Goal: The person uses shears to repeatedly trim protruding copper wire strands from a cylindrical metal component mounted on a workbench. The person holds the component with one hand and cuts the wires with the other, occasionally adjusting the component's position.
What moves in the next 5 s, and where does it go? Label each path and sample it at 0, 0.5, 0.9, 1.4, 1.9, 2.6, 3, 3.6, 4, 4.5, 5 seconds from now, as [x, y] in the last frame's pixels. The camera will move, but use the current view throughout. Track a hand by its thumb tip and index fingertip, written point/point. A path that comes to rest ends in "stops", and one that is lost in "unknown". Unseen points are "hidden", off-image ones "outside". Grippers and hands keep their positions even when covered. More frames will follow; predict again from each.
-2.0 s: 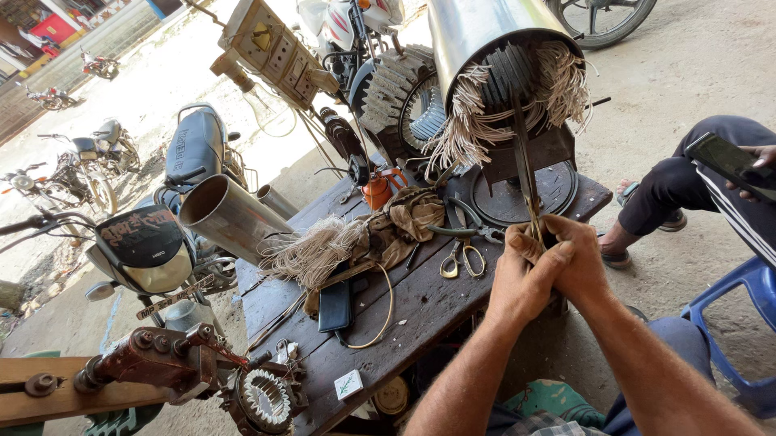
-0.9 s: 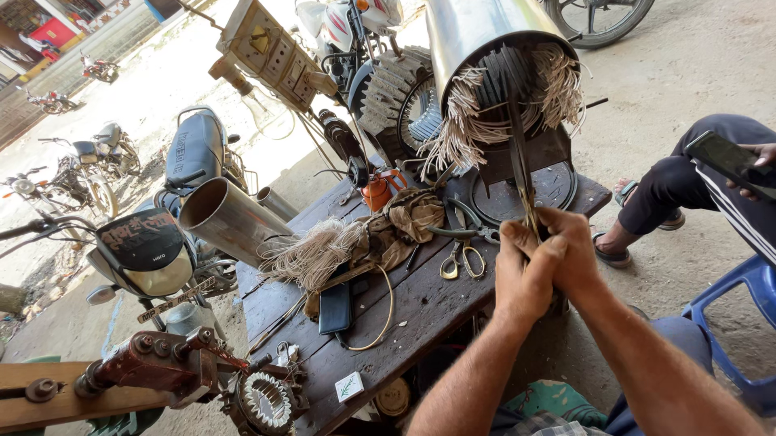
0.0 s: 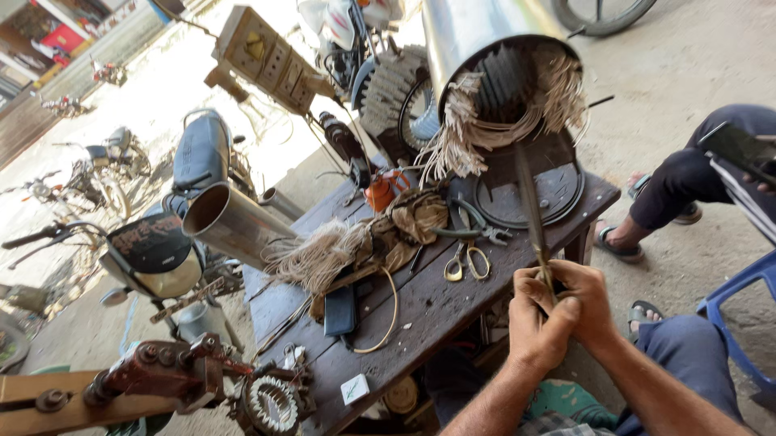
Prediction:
large brass-handled shears: [537, 240] [612, 209] [594, 195] [520, 227] [561, 227] [570, 264] [575, 269] [569, 258] [545, 266] [537, 210] [533, 200]
left hand: [580, 303]/[554, 277] [516, 145]/[495, 107] [493, 125]/[478, 145] [478, 146]/[468, 150] [473, 162]/[458, 153] [464, 172]/[484, 156] [469, 165]/[489, 151] [466, 163]/[491, 152] [467, 167]/[489, 154] [467, 165]/[480, 160] [485, 206]/[481, 175]
right hand: [526, 281]/[539, 279] [568, 242]/[583, 253] [548, 227]/[563, 238] [498, 249]/[517, 265] [549, 262]/[561, 272] [609, 288]/[582, 330] [609, 304]/[582, 336] [605, 289]/[579, 324] [573, 310]/[542, 331] [529, 243]/[530, 250] [513, 240]/[525, 241]

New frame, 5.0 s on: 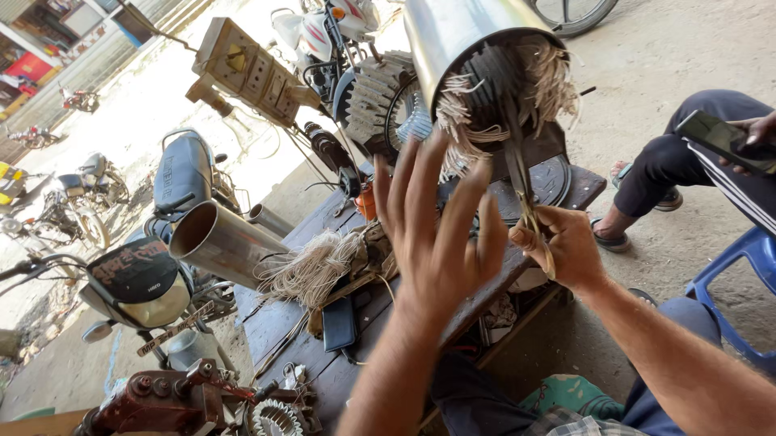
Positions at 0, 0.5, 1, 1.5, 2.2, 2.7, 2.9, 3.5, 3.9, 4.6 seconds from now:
large brass-handled shears: [524, 196] [523, 193] [521, 197] [519, 188] [519, 180] [528, 209] [534, 221] [532, 213] [523, 193] [530, 203]
left hand: [482, 204]/[476, 173] [564, 246]/[549, 213] [562, 250]/[543, 223] [565, 244]/[535, 218] [564, 236]/[528, 211] [565, 262]/[542, 242] [573, 274]/[546, 250] [583, 272]/[536, 227] [580, 266]/[533, 219] [577, 275]/[540, 239]
right hand: [509, 237]/[519, 237] [498, 225]/[526, 225] [504, 231]/[514, 223] [506, 228]/[519, 224] [509, 222]/[521, 224] [517, 245]/[527, 244] [519, 261]/[532, 253] [529, 256]/[528, 245] [522, 228]/[522, 239] [521, 244]/[524, 237]

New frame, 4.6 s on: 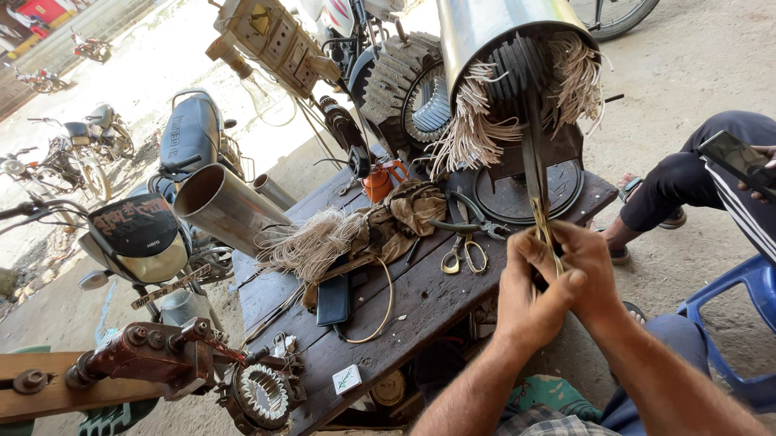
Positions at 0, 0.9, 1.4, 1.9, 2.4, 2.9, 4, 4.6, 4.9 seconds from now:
large brass-handled shears: [538, 203] [608, 284] [575, 294] [522, 228] [558, 224] [576, 241] [530, 187] [533, 170] [531, 175]
left hand: [575, 279]/[543, 240] [512, 121]/[489, 120] [485, 116]/[471, 136] [486, 166]/[475, 141] [485, 152]/[485, 144] [464, 163]/[499, 82] [450, 204]/[415, 176] [563, 218]/[543, 191] [551, 229]/[542, 209]
right hand: [523, 243]/[527, 237] [579, 319]/[593, 334] [550, 318]/[563, 327] [503, 263]/[521, 272] [546, 267]/[557, 281] [604, 277]/[590, 308] [510, 224]/[522, 230] [503, 200]/[526, 201] [506, 207]/[528, 212]

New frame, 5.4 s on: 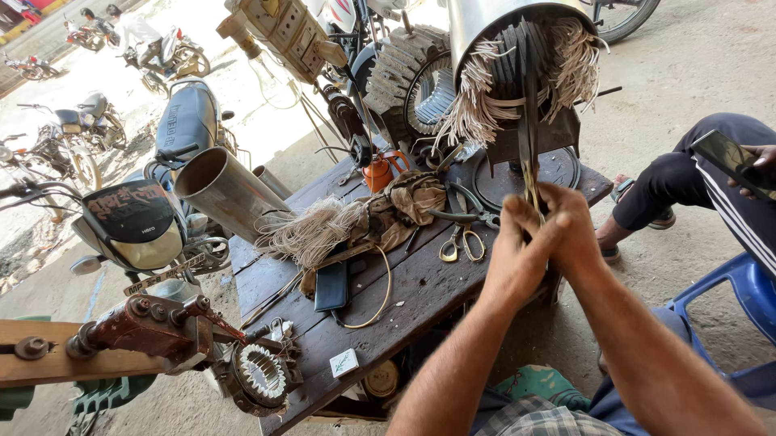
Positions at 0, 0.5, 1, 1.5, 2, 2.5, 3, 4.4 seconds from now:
large brass-handled shears: [530, 172] [532, 197] [531, 184] [527, 155] [527, 193] [538, 198] [519, 171] [507, 210]
steel cylindrical motor stator with wire strands: [524, 42] [524, 42] [524, 42] [524, 42] [524, 42] [513, 38] [511, 37] [502, 45]
left hand: [560, 221]/[516, 199] [551, 245]/[534, 228] [554, 237]/[530, 223] [562, 212]/[522, 192] [559, 245]/[530, 222] [511, 139]/[499, 112] [491, 149]/[498, 143] [472, 171]/[480, 159]
right hand: [505, 204]/[521, 202] [507, 228]/[523, 231] [509, 217]/[525, 229] [510, 191]/[521, 204] [509, 231]/[515, 234] [518, 206]/[506, 197] [499, 206]/[511, 217] [487, 242]/[508, 263]

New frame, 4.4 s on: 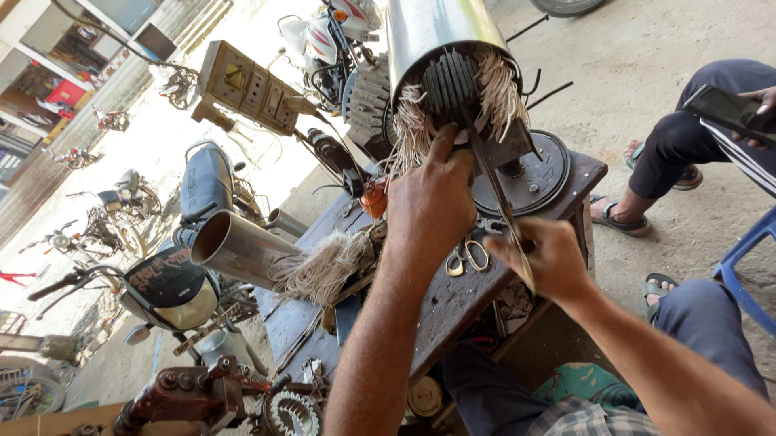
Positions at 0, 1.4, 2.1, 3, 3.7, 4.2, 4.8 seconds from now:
large brass-handled shears: [504, 211] [532, 200] [575, 258] [558, 238] [547, 230] [540, 200] [525, 189]
left hand: [455, 184]/[461, 171] [450, 186]/[459, 166] [483, 172]/[384, 145] [471, 221]/[434, 202] [535, 258]/[525, 247] [520, 263]/[518, 260] [552, 258]/[520, 216]
right hand: [491, 247]/[518, 263] [516, 226]/[539, 249] [568, 303]/[581, 307] [603, 272]/[573, 297] [555, 278]/[536, 274] [524, 235]/[537, 230] [510, 225]/[519, 220]

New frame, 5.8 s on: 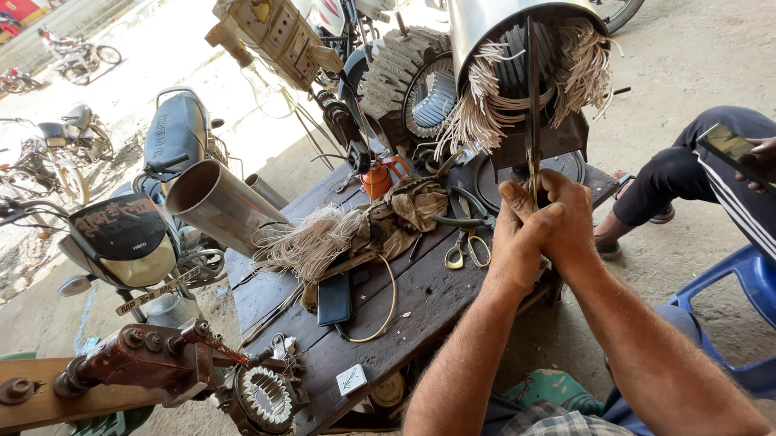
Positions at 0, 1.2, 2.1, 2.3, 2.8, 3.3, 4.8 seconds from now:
large brass-handled shears: [533, 160] [528, 196] [530, 167] [530, 170] [532, 178] [532, 194] [528, 160]
left hand: [552, 210]/[545, 183] [550, 245]/[536, 224] [571, 228]/[532, 194] [560, 227]/[530, 202] [561, 232]/[530, 203] [548, 241]/[535, 226] [558, 213]/[526, 192]
right hand: [501, 189]/[522, 198] [504, 227]/[520, 234] [510, 200]/[517, 208] [508, 203]/[521, 214] [511, 211]/[522, 221] [506, 227]/[520, 232] [508, 189]/[515, 207]

